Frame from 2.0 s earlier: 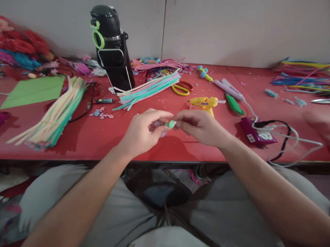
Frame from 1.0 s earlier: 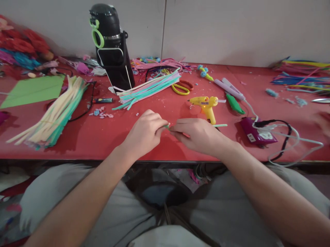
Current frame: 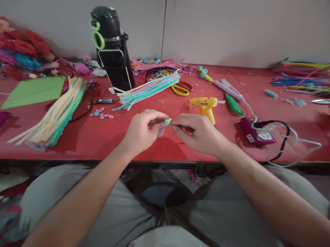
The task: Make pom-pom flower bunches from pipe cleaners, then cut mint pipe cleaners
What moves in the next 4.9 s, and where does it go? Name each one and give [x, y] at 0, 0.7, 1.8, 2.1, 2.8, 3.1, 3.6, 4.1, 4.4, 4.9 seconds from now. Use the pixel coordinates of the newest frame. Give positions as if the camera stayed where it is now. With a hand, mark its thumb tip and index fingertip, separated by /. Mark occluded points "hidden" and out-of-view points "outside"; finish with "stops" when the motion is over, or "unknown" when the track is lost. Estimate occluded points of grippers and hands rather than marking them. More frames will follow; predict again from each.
pink and purple pom-pom flower bunch with green stem: [163, 128] [167, 137] [163, 124] [167, 134] [164, 127] [166, 128] [169, 135] [163, 125] [168, 135] [166, 130]
left hand: [167, 123]/[169, 123] [167, 133]/[172, 140] [162, 122]/[168, 122] [161, 130]/[169, 135] [166, 123]/[168, 123] [160, 129]/[168, 130] [175, 130]/[172, 129] [161, 125]/[167, 125] [168, 134]/[166, 139] [175, 121]/[169, 121]
right hand: [174, 127]/[170, 132] [174, 132]/[175, 134] [176, 127]/[171, 129] [175, 129]/[173, 135] [173, 128]/[173, 135] [176, 130]/[174, 135] [171, 119]/[177, 125] [173, 129]/[169, 133] [174, 129]/[171, 135] [171, 119]/[169, 123]

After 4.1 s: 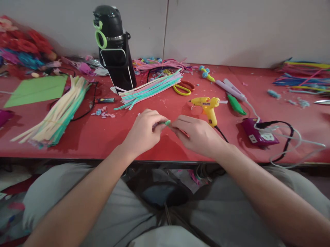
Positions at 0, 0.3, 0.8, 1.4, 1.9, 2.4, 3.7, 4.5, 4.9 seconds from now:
pink and purple pom-pom flower bunch with green stem: [165, 124] [169, 134] [168, 129] [163, 133] [169, 134] [175, 129] [180, 108] [184, 106] [181, 104]
left hand: [163, 125]/[169, 125] [169, 133]/[168, 139] [177, 120]/[171, 121] [175, 121]/[170, 120] [171, 126]/[165, 123] [174, 123]/[168, 126] [165, 110]/[163, 124] [167, 110]/[161, 129] [168, 113]/[159, 129]
right hand: [175, 129]/[171, 133] [176, 129]/[173, 135] [174, 119]/[171, 122] [173, 128]/[169, 133] [171, 129]/[169, 130] [174, 125]/[175, 132] [171, 124]/[168, 124] [174, 124]/[171, 122] [174, 121]/[176, 123]

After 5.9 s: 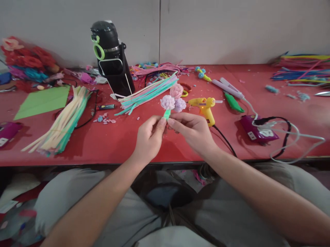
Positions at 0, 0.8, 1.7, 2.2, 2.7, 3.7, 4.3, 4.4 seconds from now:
pink and purple pom-pom flower bunch with green stem: [172, 102] [180, 108] [174, 102] [174, 105] [179, 105] [175, 106] stops
left hand: [168, 118]/[167, 128] [168, 119]/[167, 132] [167, 119]/[166, 132] [165, 117]/[162, 135] [169, 117]/[173, 130] [168, 119]/[159, 138] [171, 129]/[157, 140] [171, 129]/[156, 140]
right hand: [168, 121]/[167, 120] [170, 123]/[170, 126] [171, 121]/[166, 124] [171, 123]/[167, 123] [171, 120]/[172, 123] [172, 120]/[174, 125] [172, 122]/[173, 125] [172, 123]/[171, 125]

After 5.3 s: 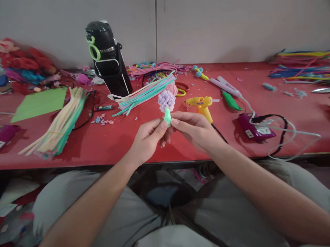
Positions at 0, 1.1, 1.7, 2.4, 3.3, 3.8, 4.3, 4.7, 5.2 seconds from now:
pink and purple pom-pom flower bunch with green stem: [168, 103] [178, 105] [182, 106] [172, 110] [167, 110] [174, 112] stops
left hand: [169, 121]/[172, 134] [173, 125]/[169, 141] [169, 124]/[170, 119] [168, 124]/[167, 131] [162, 126]/[163, 128] [162, 124]/[164, 126] [164, 126]/[165, 129] [162, 126]/[164, 129] [169, 125]/[168, 123]
right hand: [172, 122]/[164, 120] [172, 123]/[171, 126] [171, 120]/[169, 125] [167, 122]/[171, 133] [166, 127]/[168, 130] [166, 125]/[166, 124] [169, 120]/[171, 121] [166, 120]/[171, 124] [167, 116]/[170, 119]

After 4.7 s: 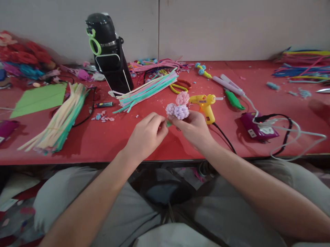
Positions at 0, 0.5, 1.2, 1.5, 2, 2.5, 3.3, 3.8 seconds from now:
pink and purple pom-pom flower bunch with green stem: [177, 110] [179, 109] [176, 105] [175, 105] [175, 107] [179, 102] [175, 114] [178, 117]
left hand: [164, 124]/[166, 127] [171, 123]/[170, 121] [171, 120]/[171, 120] [175, 126]/[175, 121] [170, 125]/[172, 123] [171, 122]/[175, 120] [172, 131]/[171, 135] [172, 133]/[171, 138]
right hand: [168, 118]/[172, 122] [170, 113]/[172, 116] [172, 114]/[176, 119] [173, 114]/[177, 121] [172, 112]/[180, 125] [178, 113]/[178, 119] [175, 125]/[181, 128] [176, 126]/[178, 119]

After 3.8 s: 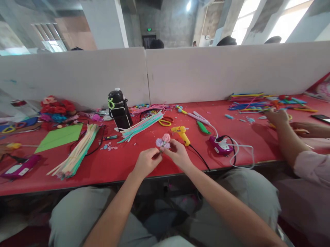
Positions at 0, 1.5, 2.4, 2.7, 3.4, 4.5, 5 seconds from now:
pink and purple pom-pom flower bunch with green stem: [163, 143] [163, 144] [161, 143] [160, 146] [164, 145] [166, 116] [187, 98]
left hand: [161, 154]/[160, 158] [164, 152]/[164, 150] [160, 148]/[158, 147] [160, 149]/[157, 146] [160, 147]/[161, 151] [163, 125]/[159, 122] [150, 126]/[150, 127]
right hand: [161, 148]/[163, 144] [162, 150]/[164, 142] [164, 145]/[163, 140] [166, 142]/[165, 138] [171, 139]/[169, 136] [162, 120]/[159, 126] [184, 98]/[185, 98]

